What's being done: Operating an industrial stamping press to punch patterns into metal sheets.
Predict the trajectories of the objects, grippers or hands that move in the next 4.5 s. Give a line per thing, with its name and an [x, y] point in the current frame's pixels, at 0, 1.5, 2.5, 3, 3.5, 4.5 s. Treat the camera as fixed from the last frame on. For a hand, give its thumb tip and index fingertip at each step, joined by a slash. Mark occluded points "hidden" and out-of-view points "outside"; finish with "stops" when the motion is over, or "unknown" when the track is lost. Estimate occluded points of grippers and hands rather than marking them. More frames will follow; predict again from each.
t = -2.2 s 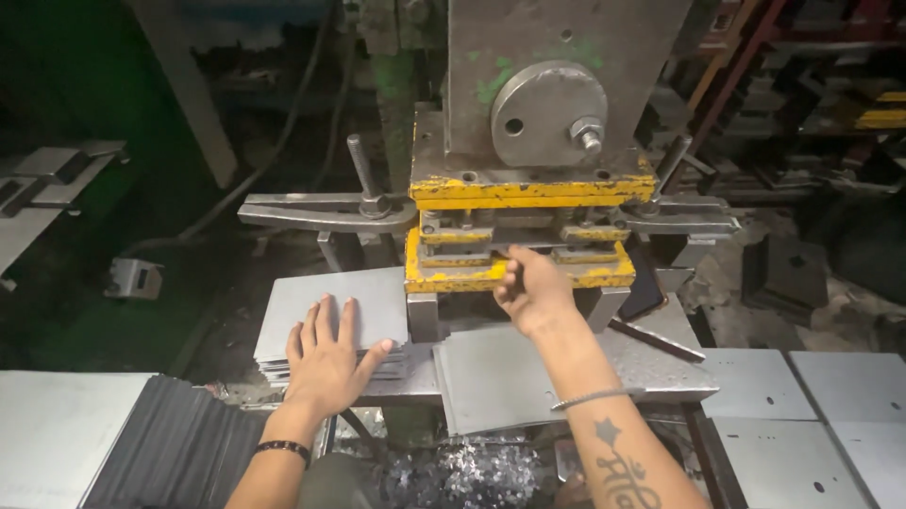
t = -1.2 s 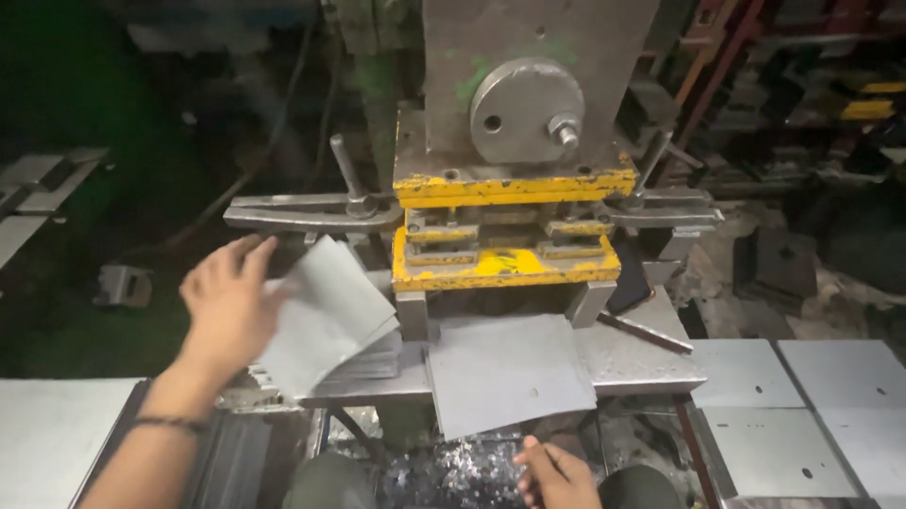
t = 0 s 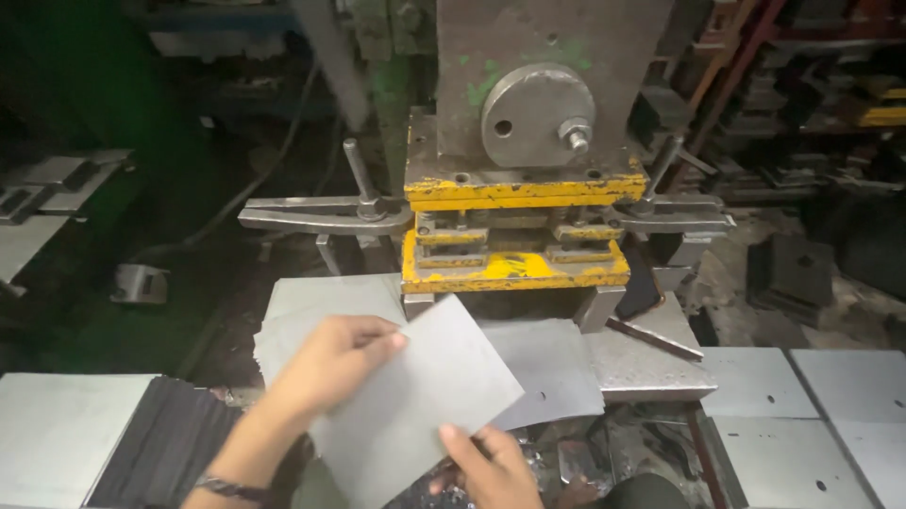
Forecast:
grey metal sheet: [538, 370] [517, 254] [522, 248] [511, 307] [498, 379] [498, 379]
grey metal sheet: hidden [332, 316] [332, 325] [329, 329] [327, 324] [333, 354]
grey metal sheet: [408, 403] [517, 254] [521, 248] [498, 379] stops
left hand: [402, 337]/[401, 342] [380, 367]/[361, 302] [357, 369]/[359, 325] [351, 373]/[358, 325] [341, 367]/[352, 323] [319, 288]/[303, 299]
right hand: [447, 431]/[433, 414] [516, 249]/[507, 259] [520, 252]/[525, 260] [518, 221]/[521, 223] [520, 288]/[510, 287] [508, 438]/[495, 450]

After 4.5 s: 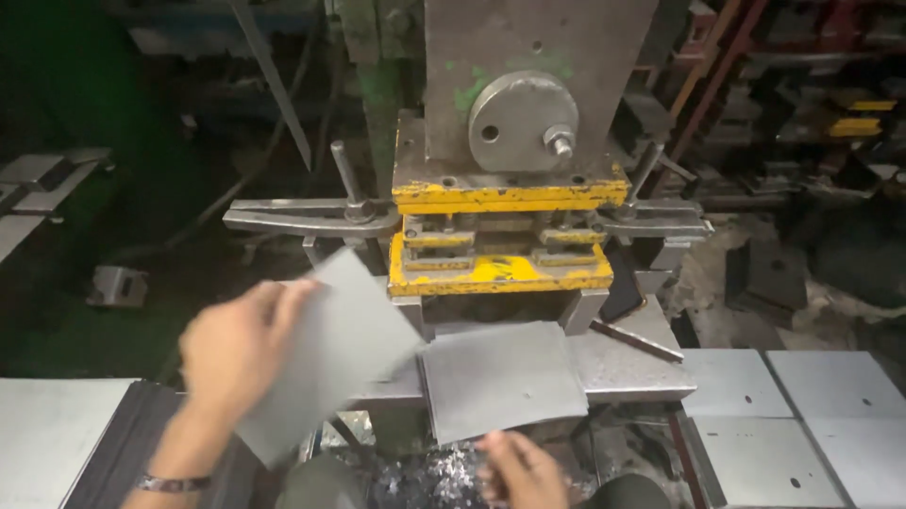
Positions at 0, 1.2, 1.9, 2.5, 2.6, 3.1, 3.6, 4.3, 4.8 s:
grey metal sheet: [323, 353] [495, 257] [496, 252] [483, 254] [478, 282] [471, 374] stops
grey metal sheet: hidden [314, 320] [314, 320] [314, 320] [314, 320] [334, 319] [502, 338] [506, 261] [504, 260]
left hand: [308, 290]/[292, 300] [378, 351]/[334, 303] [378, 350]/[333, 302] [377, 352]/[330, 303] [376, 354]/[330, 304] [325, 291]/[306, 299] [369, 315]/[365, 309] [388, 372]/[351, 304] [383, 372]/[347, 305]
right hand: [495, 438]/[482, 450] [502, 252]/[498, 255] [498, 251]/[495, 261] [496, 266]/[499, 270] [500, 322]/[503, 328] [497, 439]/[491, 459] [524, 361]/[519, 349] [492, 253]/[487, 254] [502, 250]/[493, 265]

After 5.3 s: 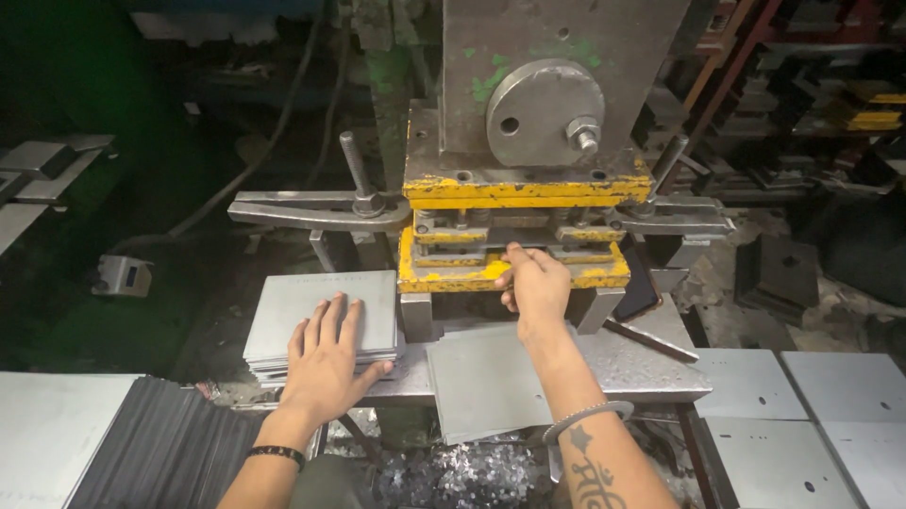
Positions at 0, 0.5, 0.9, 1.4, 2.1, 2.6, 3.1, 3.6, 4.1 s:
grey metal sheet: [512, 254] [510, 257] [496, 251] [542, 365] [514, 384] stops
grey metal sheet: [321, 314] [321, 314] [328, 330] [308, 288] [325, 316] [330, 339] [480, 365] [501, 261] [512, 252]
left hand: [387, 367]/[355, 299] [385, 364]/[354, 299] [344, 379]/[353, 334] [328, 274]/[311, 257] [362, 302]/[341, 236] [374, 315]/[364, 302] [391, 295]/[384, 301] [378, 346]/[341, 297] [378, 347]/[341, 297]
right hand: [513, 245]/[504, 257] [512, 247]/[503, 258] [518, 235]/[520, 234] [562, 411]/[557, 419] [545, 444]/[535, 469] [513, 446]/[498, 460] [487, 392]/[474, 396] [518, 270]/[511, 273] [506, 248]/[505, 254]

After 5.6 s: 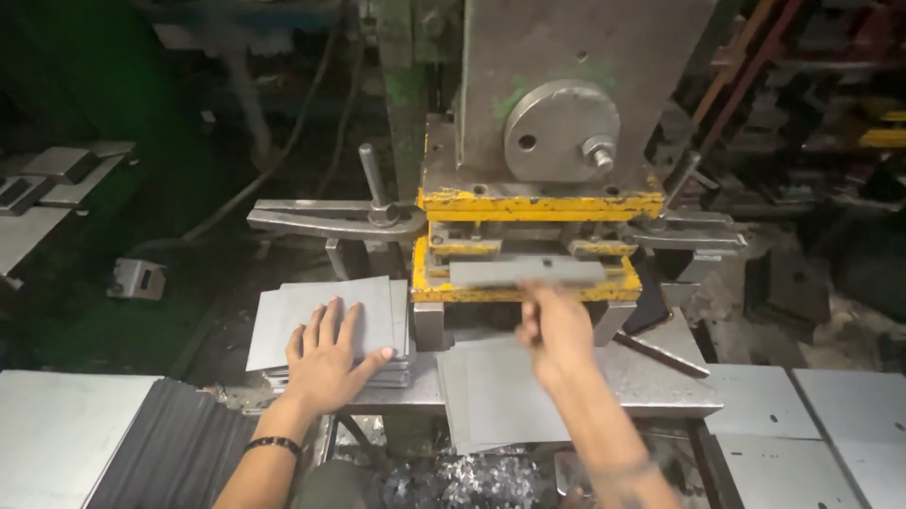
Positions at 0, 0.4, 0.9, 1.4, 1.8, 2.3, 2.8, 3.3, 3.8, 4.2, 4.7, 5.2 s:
grey metal sheet: [527, 270] [532, 390] [505, 391] [505, 391] [505, 391] [505, 391] [505, 391] [505, 391] [505, 391] [505, 391] hidden hidden
grey metal sheet: [320, 324] [310, 347] [433, 440] [542, 297] [515, 262] [521, 259] [525, 262] [523, 259] [517, 260] [524, 324] [503, 390] [503, 390]
grey metal sheet: hidden [335, 317] [335, 317] [335, 317] [335, 317] [335, 317] [335, 317] [335, 317] [335, 317] [335, 317] [360, 350] [522, 310]
left hand: [387, 356]/[351, 306] [323, 387]/[345, 336] [438, 373]/[449, 392] [389, 351]/[345, 302] [391, 352]/[347, 304] [391, 353]/[347, 304] [392, 353]/[348, 305] [389, 353]/[347, 307] [387, 354]/[345, 308] [396, 377]/[350, 306] [347, 302]/[323, 322] [384, 341]/[352, 305]
right hand: [532, 286]/[528, 286] [541, 433]/[533, 463] [475, 442]/[465, 442] [530, 302]/[529, 295] [517, 265]/[510, 267] [517, 258]/[508, 264] [522, 257]/[513, 268] [514, 268]/[520, 274] [517, 260]/[519, 265] [549, 375]/[543, 384] [491, 440]/[480, 434] [550, 333]/[545, 328]

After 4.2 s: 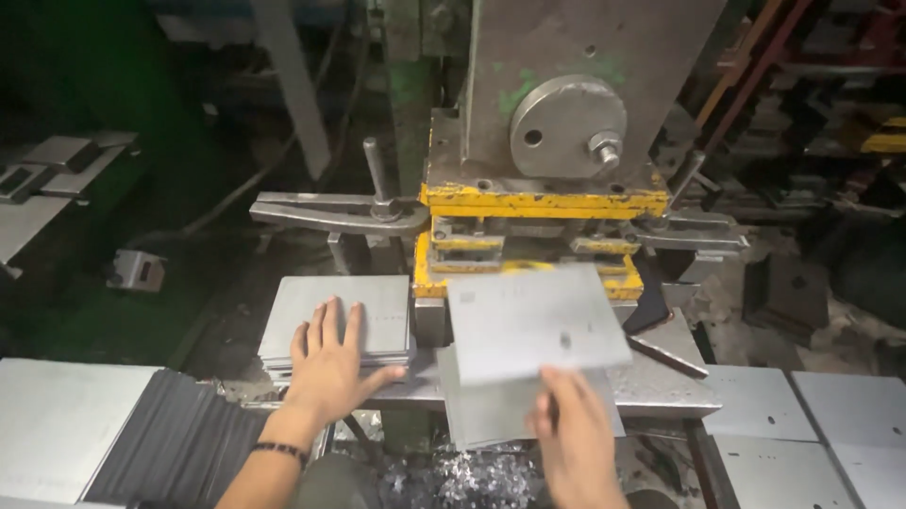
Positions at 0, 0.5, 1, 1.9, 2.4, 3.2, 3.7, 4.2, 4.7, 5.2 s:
grey metal sheet: [537, 322] [515, 390] [515, 390] [515, 390] [515, 390] [515, 390] [515, 390] hidden hidden hidden
grey metal sheet: [335, 315] [367, 345] [529, 307] [528, 261] [531, 259] [507, 257] [531, 303] [506, 382] stops
grey metal sheet: hidden hidden [337, 313] [337, 313] [337, 313] [337, 313] [337, 313] [337, 321] [493, 354] [544, 283]
left hand: [399, 372]/[354, 300] [352, 296]/[328, 315] [388, 335]/[356, 299] [397, 362]/[354, 301] [396, 361]/[354, 300] [395, 362]/[351, 302] [394, 360]/[353, 300] [345, 308]/[324, 302] [384, 316]/[375, 314] [380, 347]/[344, 299]
right hand: [554, 372]/[547, 381] [494, 436]/[483, 429] [556, 330]/[550, 325] [529, 277]/[518, 277] [525, 257]/[519, 261] [533, 241]/[538, 241] [543, 345]/[542, 353] [519, 440]/[506, 457] [527, 377]/[520, 361] [581, 294]/[582, 297]

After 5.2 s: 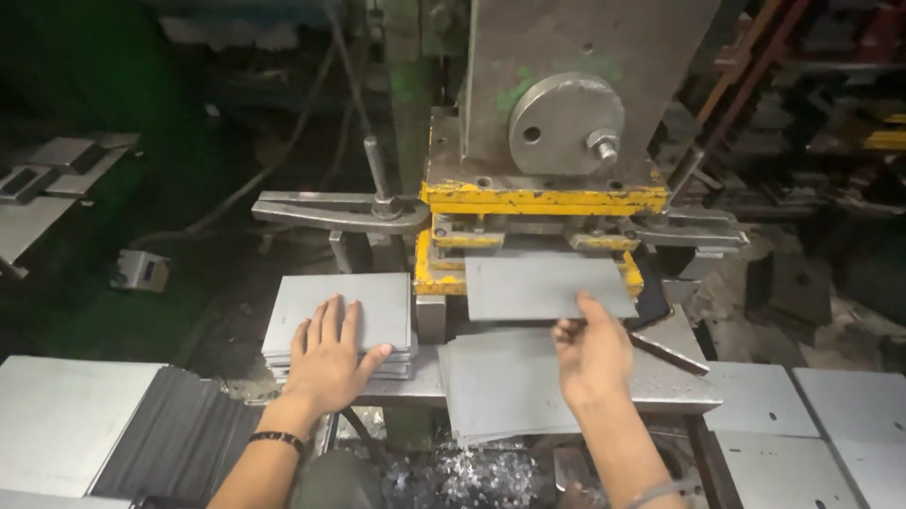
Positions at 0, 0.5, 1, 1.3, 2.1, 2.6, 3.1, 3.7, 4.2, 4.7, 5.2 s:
grey metal sheet: [548, 286] [533, 261] [530, 261] [526, 260] [530, 257] [533, 262] [535, 269] [558, 377] stops
grey metal sheet: [337, 312] [337, 312] [337, 312] [337, 312] [337, 312] [337, 312] [337, 312] [347, 317] [333, 321] [413, 395] [527, 286]
left hand: [385, 350]/[349, 302] [385, 351]/[349, 303] [386, 352]/[349, 305] [385, 352]/[348, 304] [384, 351]/[348, 303] [384, 350]/[347, 303] [384, 350]/[348, 302] [309, 330]/[321, 307] [347, 383]/[347, 345] [423, 336]/[415, 340] [384, 334]/[352, 294]
right hand: [586, 297]/[586, 300] [531, 277]/[521, 276] [519, 262]/[513, 259] [533, 258]/[532, 258] [534, 255]/[531, 259] [534, 246]/[531, 250] [539, 286]/[543, 294] [550, 422]/[532, 448] [547, 438]/[528, 461] [460, 458]/[450, 423] [547, 289]/[538, 290]

